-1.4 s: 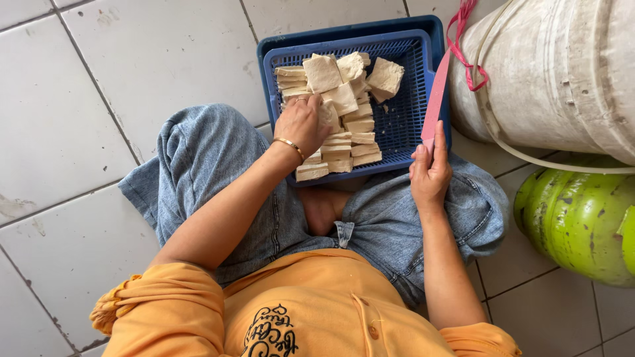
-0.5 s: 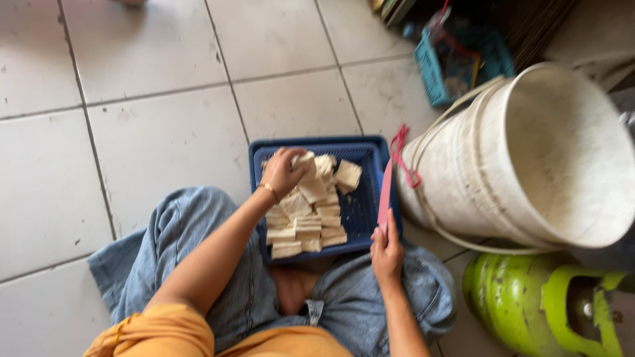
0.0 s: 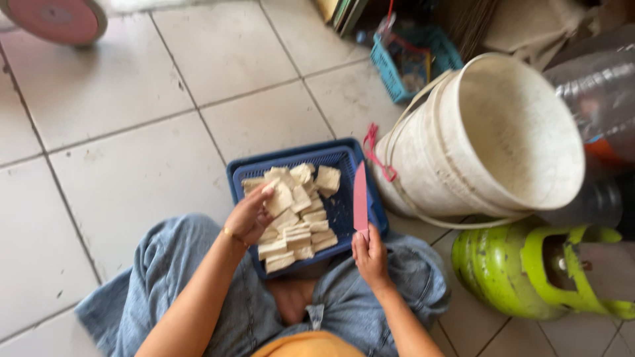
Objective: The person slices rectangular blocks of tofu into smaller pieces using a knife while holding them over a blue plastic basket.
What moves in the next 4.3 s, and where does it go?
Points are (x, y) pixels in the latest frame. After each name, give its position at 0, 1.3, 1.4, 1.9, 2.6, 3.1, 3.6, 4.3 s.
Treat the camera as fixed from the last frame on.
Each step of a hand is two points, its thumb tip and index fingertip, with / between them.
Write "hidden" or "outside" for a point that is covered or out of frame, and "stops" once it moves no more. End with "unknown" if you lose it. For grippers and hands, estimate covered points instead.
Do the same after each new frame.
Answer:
pink knife: (360, 203) (285, 214) (289, 217) (281, 212) stops
rough-edged tofu block: (277, 196) (265, 197) (260, 197) stops
left hand: (271, 190)/(279, 183) (271, 195)/(269, 185) (266, 192)/(263, 182) (264, 191)/(267, 182) (264, 194)/(266, 182) (266, 194)/(268, 182) (262, 194)/(266, 182) (247, 178)/(263, 187)
right hand: (356, 233)/(356, 222) (298, 247)/(293, 216) (298, 247)/(296, 216) (296, 252)/(291, 219) (296, 247)/(293, 216) (295, 247)/(293, 215) (294, 252)/(291, 219) (290, 249)/(293, 218)

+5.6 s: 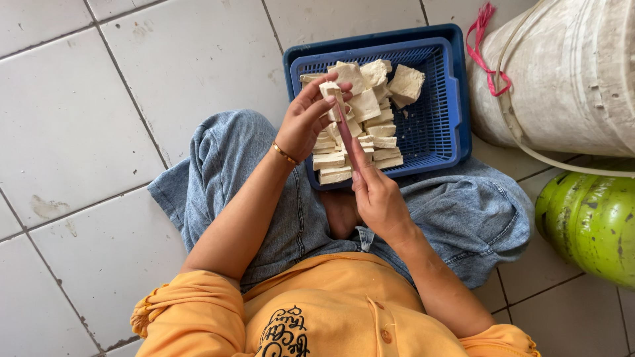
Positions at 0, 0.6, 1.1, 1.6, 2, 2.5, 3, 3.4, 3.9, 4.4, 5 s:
pink knife: (346, 137) (475, 109) (466, 99) (460, 101) (458, 101) (459, 101) (459, 102) (459, 103) (457, 104) (417, 109) (353, 116)
rough-edged tofu block: (331, 98) (329, 113) hidden hidden hidden hidden hidden hidden hidden hidden hidden
left hand: (330, 102)/(335, 77) (332, 124)/(333, 104) (333, 158)/(333, 145) (329, 111)/(336, 103) (330, 115)/(336, 106) (325, 127)/(338, 117) (326, 126)/(338, 120) (325, 127)/(334, 120) (330, 140)/(340, 123) (344, 104)/(351, 103) (335, 107)/(344, 87)
right hand: (353, 176)/(356, 138) (456, 144)/(485, 118) (451, 137)/(475, 110) (445, 137)/(469, 110) (444, 136)/(468, 109) (444, 137)/(468, 111) (444, 136)/(468, 110) (444, 137)/(469, 111) (443, 136)/(467, 111) (407, 154)/(429, 124) (358, 169)/(366, 130)

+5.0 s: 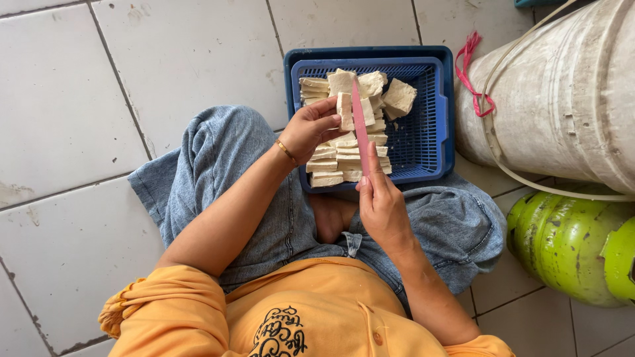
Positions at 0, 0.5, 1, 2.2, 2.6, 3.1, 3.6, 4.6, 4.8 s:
pink knife: (360, 127) (357, 133) (354, 133) (457, 128) (452, 126) (452, 127) (450, 130) (356, 123) (355, 127)
small tofu slice: (344, 110) (339, 105) (341, 105) (379, 133) (382, 137) (385, 143) stops
narrow tofu slice: (352, 118) (352, 118) (352, 118) (352, 118) (352, 118) (359, 111) (354, 106) (342, 95) (342, 95)
left hand: (339, 117)/(348, 98) (339, 109)/(343, 92) (341, 109)/(345, 93) (377, 143)/(385, 116) (385, 147)/(393, 128) (337, 123)/(351, 116) (338, 129)/(346, 119) (342, 99)/(343, 84) (341, 96)/(343, 81)
right hand: (362, 179)/(372, 141) (360, 184)/(370, 146) (359, 185)/(368, 147) (438, 160)/(464, 139) (434, 160)/(459, 137) (435, 161)/(458, 138) (432, 163)/(457, 140) (361, 177)/(368, 138) (361, 178)/(367, 140)

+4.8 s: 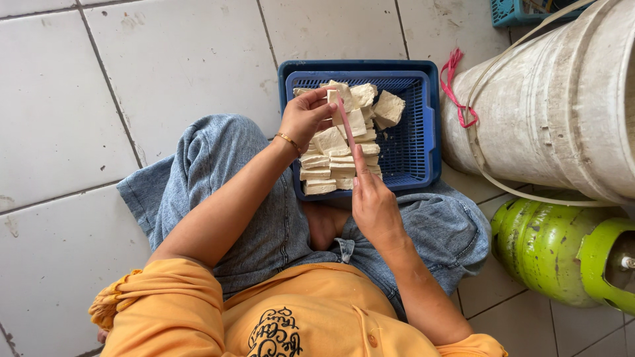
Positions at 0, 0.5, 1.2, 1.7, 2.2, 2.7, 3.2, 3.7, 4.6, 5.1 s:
pink knife: (347, 131) (347, 134) (445, 147) (438, 142) (439, 143) (428, 140) (427, 146) (426, 140) (359, 138) (357, 143)
square tofu block: (341, 90) (341, 90) (341, 90) (341, 90) (341, 90) (342, 96) (343, 102) (344, 108) (334, 113) (333, 116)
left hand: (332, 104)/(334, 90) (332, 101)/(337, 87) (313, 86)/(323, 69) (312, 97)/(339, 71) (311, 97)/(335, 64) (331, 104)/(344, 84) (344, 108)/(342, 105) (345, 110)/(341, 101) (343, 114)/(338, 99) (341, 116)/(336, 104)
right hand: (353, 181)/(359, 143) (351, 178)/(358, 140) (430, 178)/(453, 155) (422, 175)/(444, 151) (424, 175)/(445, 152) (416, 173)/(433, 151) (416, 175)/(435, 150) (414, 176)/(437, 148) (362, 191)/(372, 155) (361, 184)/(366, 150)

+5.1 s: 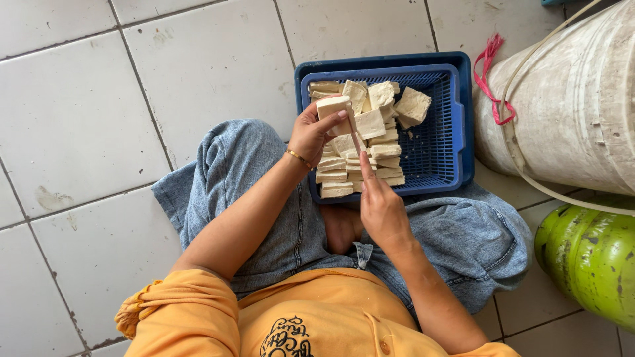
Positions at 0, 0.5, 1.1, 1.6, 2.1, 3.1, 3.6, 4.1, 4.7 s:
pink knife: (356, 143) (352, 137) (360, 134) (351, 133) (348, 134) (348, 134) (363, 133) (345, 129) (346, 129)
left hand: (343, 113)/(340, 100) (335, 106)/(336, 94) (329, 102)/(329, 93) (332, 105)/(334, 98) (336, 105)/(338, 98) (334, 105)/(341, 101) (332, 104)/(336, 93) stops
right hand: (361, 186)/(365, 150) (358, 184)/(363, 149) (366, 174)/(370, 142) (358, 177)/(363, 144) (356, 182)/(359, 147) (358, 183)/(358, 148) (368, 171)/(373, 137) (356, 179)/(358, 144) (355, 180)/(358, 145)

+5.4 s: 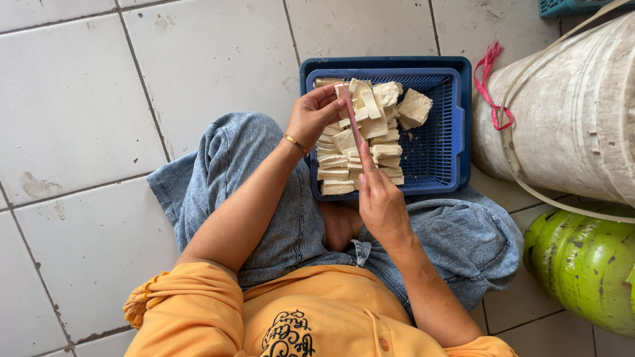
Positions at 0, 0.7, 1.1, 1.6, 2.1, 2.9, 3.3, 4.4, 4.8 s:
pink knife: (354, 127) (352, 133) (364, 126) (354, 124) (356, 124) (351, 123) (352, 126) (456, 119) (451, 117)
square tofu block: (342, 98) (337, 99) (339, 100) (336, 99) (337, 96) (335, 98) (337, 98) (327, 100) hidden
left hand: (341, 101)/(344, 85) (339, 98)/(347, 88) (340, 97)/(344, 87) (340, 97)/(342, 85) (338, 101)/(339, 78) (342, 98)/(340, 81) (342, 99)/(342, 82) (334, 106)/(334, 81) (355, 130)/(360, 110)
right hand: (358, 177)/(364, 142) (361, 176)/(366, 141) (366, 173)/(375, 138) (360, 174)/(365, 140) (359, 174)/(366, 140) (356, 174)/(362, 139) (356, 174)/(362, 137) (440, 156)/(461, 132) (437, 153)/(458, 129)

